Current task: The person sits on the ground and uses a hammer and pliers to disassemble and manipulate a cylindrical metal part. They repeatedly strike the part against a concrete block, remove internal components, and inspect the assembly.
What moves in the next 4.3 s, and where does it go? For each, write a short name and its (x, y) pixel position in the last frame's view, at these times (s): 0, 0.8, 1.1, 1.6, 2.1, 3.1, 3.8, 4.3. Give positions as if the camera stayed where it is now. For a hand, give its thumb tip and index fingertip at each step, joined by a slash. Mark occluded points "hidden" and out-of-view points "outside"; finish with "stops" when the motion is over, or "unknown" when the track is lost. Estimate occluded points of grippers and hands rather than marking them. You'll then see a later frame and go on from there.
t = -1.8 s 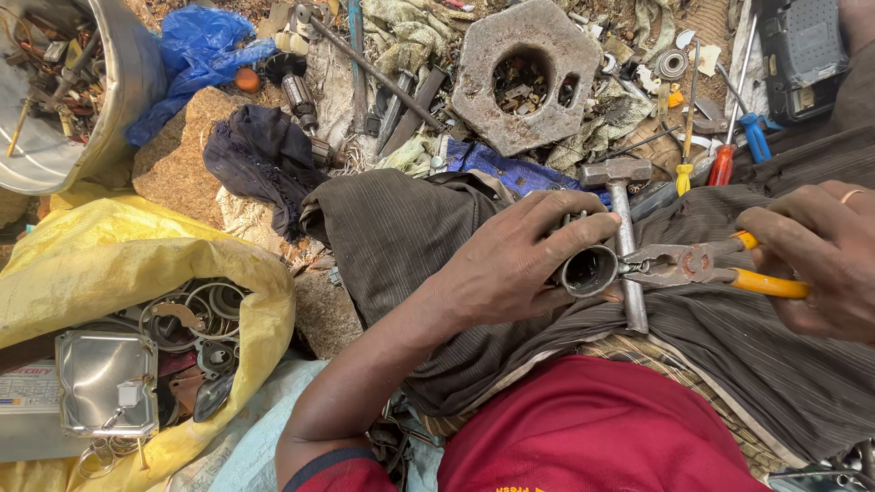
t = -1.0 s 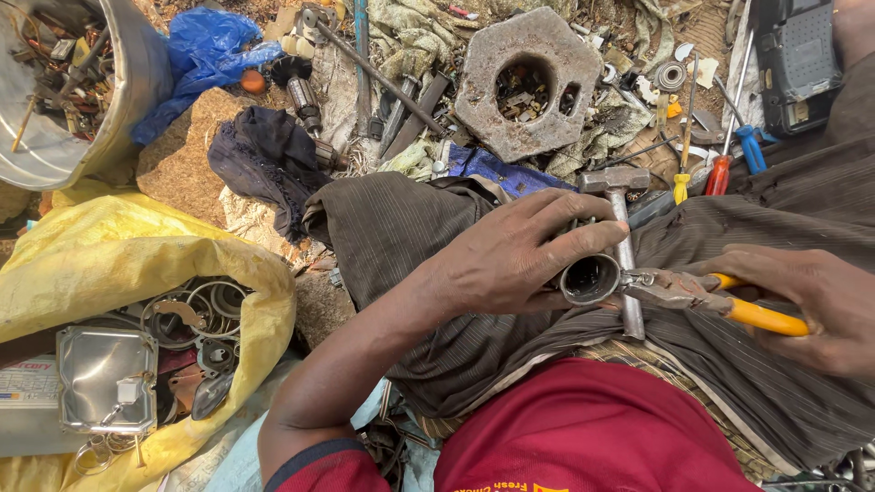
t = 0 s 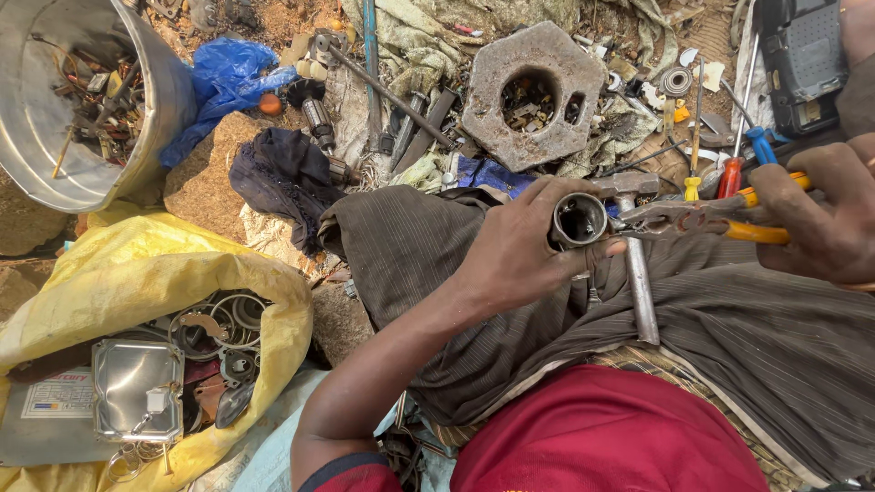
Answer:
cylindrical metal housing: (578, 220) (567, 89) (565, 95) (573, 83) (580, 70) (583, 78) stops
yellow-handled pliers: (711, 219) (686, 145) (736, 160) (716, 159) stops
left hand: (605, 263)/(593, 191) (592, 112)/(575, 56) (598, 107)/(562, 65) (591, 112)/(552, 70) (578, 93)/(556, 102) (482, 53)/(480, 51) (388, 94)/(376, 103) (546, 403)/(513, 356)
right hand: (761, 227)/(746, 179) (711, 149)/(688, 139) (643, 164)/(651, 121) (587, 116)/(592, 70) (588, 94)/(585, 41) (607, 117)/(615, 38) (722, 301)/(696, 251) outside

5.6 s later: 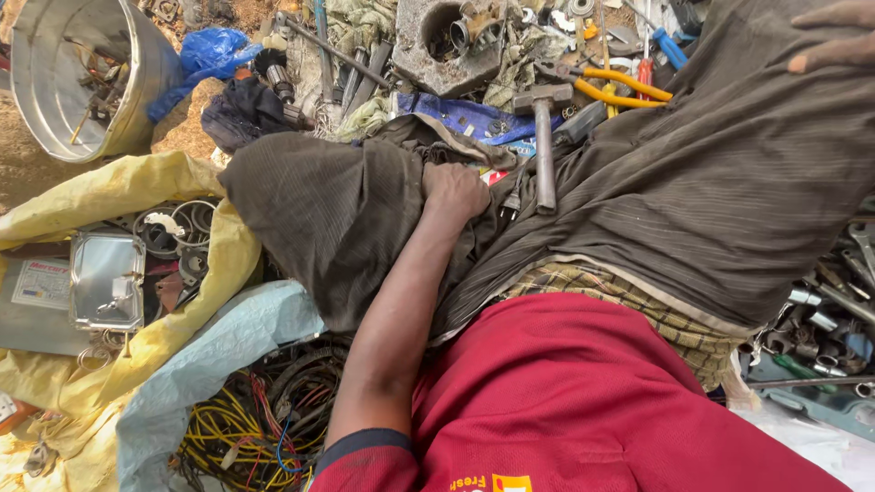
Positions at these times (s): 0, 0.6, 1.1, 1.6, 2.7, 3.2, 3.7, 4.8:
small black tool: hidden hidden hidden hidden (499, 57) outside hidden hidden
left hand: (480, 180)/(473, 183) (501, 78)/(504, 80) (505, 83)/(504, 85) (507, 99)/(498, 103) (480, 59)/(490, 27) outside (69, 226)/(43, 224) (490, 42)/(462, 10)
right hand: (747, 69)/(760, 0) (789, 93)/(806, 33) (790, 78)/(815, 33) (785, 79)/(811, 44) (561, 81)/(561, 82) (563, 113)/(564, 108) (528, 132)/(522, 117) (518, 35)/(530, 9)

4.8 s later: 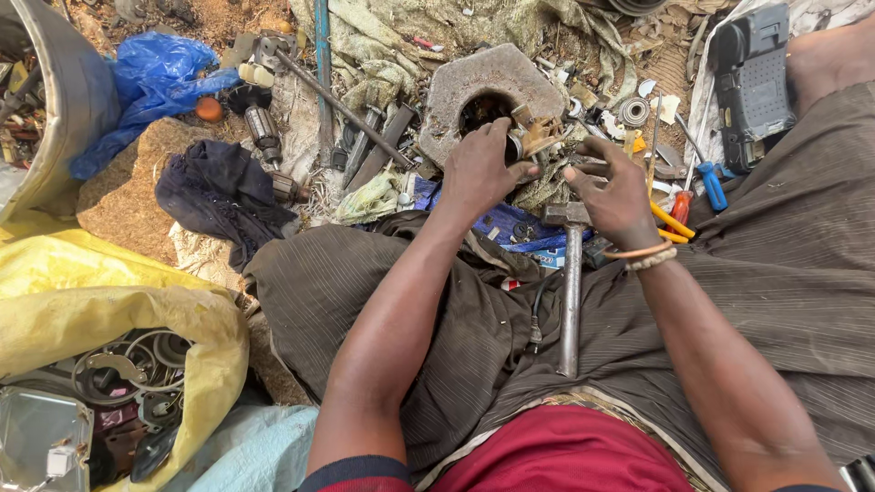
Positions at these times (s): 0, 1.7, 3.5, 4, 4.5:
cylindrical metal housing: (529, 141) (589, 149) (591, 117) hidden hidden
left hand: (533, 173)/(505, 124) outside (563, 142)/(549, 113) outside outside
right hand: (566, 178)/(582, 145) (576, 142)/(571, 147) (629, 121)/(602, 105) unknown

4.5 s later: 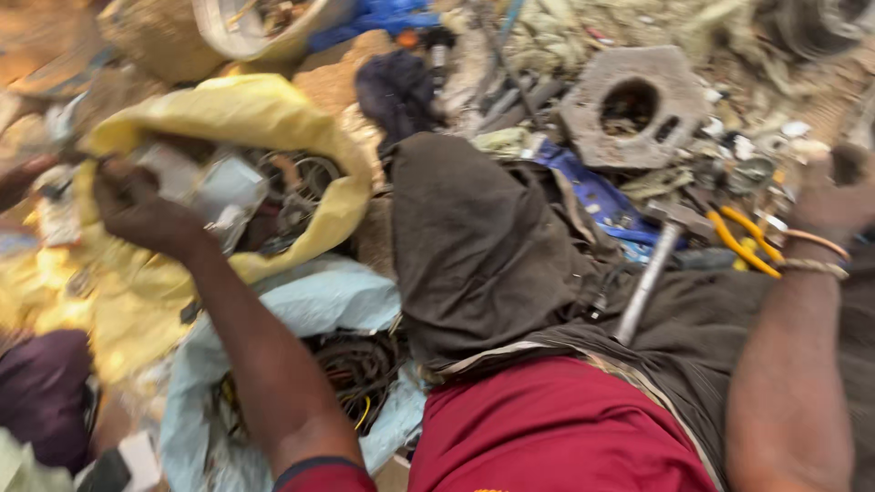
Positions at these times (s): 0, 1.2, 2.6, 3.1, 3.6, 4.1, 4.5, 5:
small metal piston with thin rod: hidden (648, 147) (670, 154) (677, 152) (674, 153) (677, 152) (681, 146) (661, 154)
left hand: (110, 148)/(125, 145) (634, 154)/(642, 140) (656, 157)/(661, 145) (659, 154)/(667, 141) (656, 153)/(666, 139) (659, 152)/(667, 138) (649, 145)/(673, 124) (645, 155)/(654, 142)

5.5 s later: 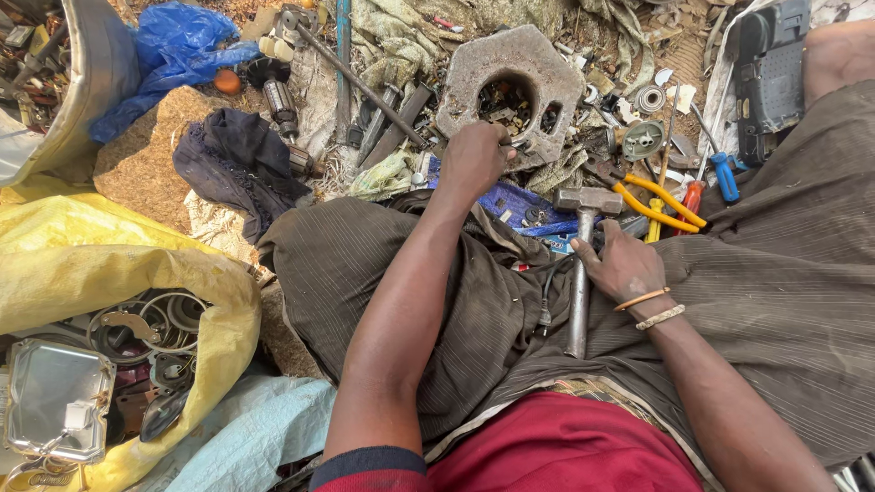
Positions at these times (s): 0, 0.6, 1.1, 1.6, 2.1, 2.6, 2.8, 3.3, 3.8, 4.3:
steel hammer: (582, 257) (620, 209) (648, 145) (702, 114) (630, 159) (616, 195) (598, 247) (583, 254) stops
small metal piston with thin rod: (517, 145) (523, 141) (531, 147) (530, 137) (529, 144) (527, 150) (544, 155) (602, 171) (605, 180) (608, 176)
left hand: (515, 151)/(507, 143) (515, 154)/(500, 155) (503, 152)/(503, 165) (509, 150)/(503, 159) (516, 150)/(504, 154) (522, 156)/(510, 148) (544, 161)/(540, 152) (575, 184)/(587, 154) (582, 184)/(585, 167) (587, 178)/(585, 164)
right hand: (572, 243)/(607, 223) (606, 235)/(622, 193) (630, 180)/(674, 131) (668, 156)/(699, 118) (614, 181)/(635, 152) (596, 203)/(599, 193) (590, 237)/(586, 232) (602, 184)/(617, 141) (598, 193)/(621, 169) (600, 184)/(605, 173)

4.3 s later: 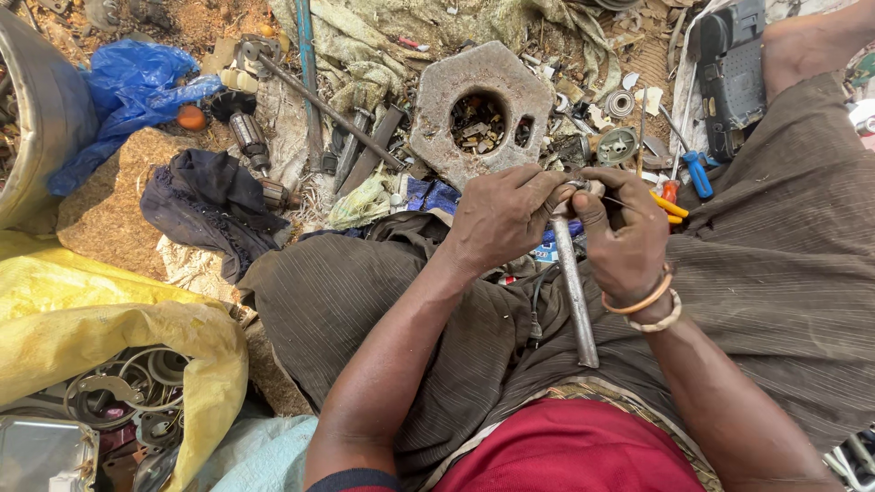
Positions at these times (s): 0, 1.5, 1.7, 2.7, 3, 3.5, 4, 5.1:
small metal piston with thin rod: (588, 189) (574, 180) (579, 182) (572, 172) (568, 183) (534, 178) (507, 170) (524, 130)
left hand: (567, 193)/(564, 179) (550, 179)/(554, 171) (553, 181)/(560, 181) (553, 178)/(555, 169) (560, 186)/(559, 168) (528, 186)/(518, 176) (485, 170)/(477, 172) (493, 122)/(505, 109)
right hand: (580, 197)/(585, 184) (554, 198)/(584, 160) (551, 202)/(584, 161) (582, 189)/(612, 131) (578, 179)/(575, 158) (551, 181)/(557, 165) (516, 172)/(555, 127) (515, 154)/(537, 133)

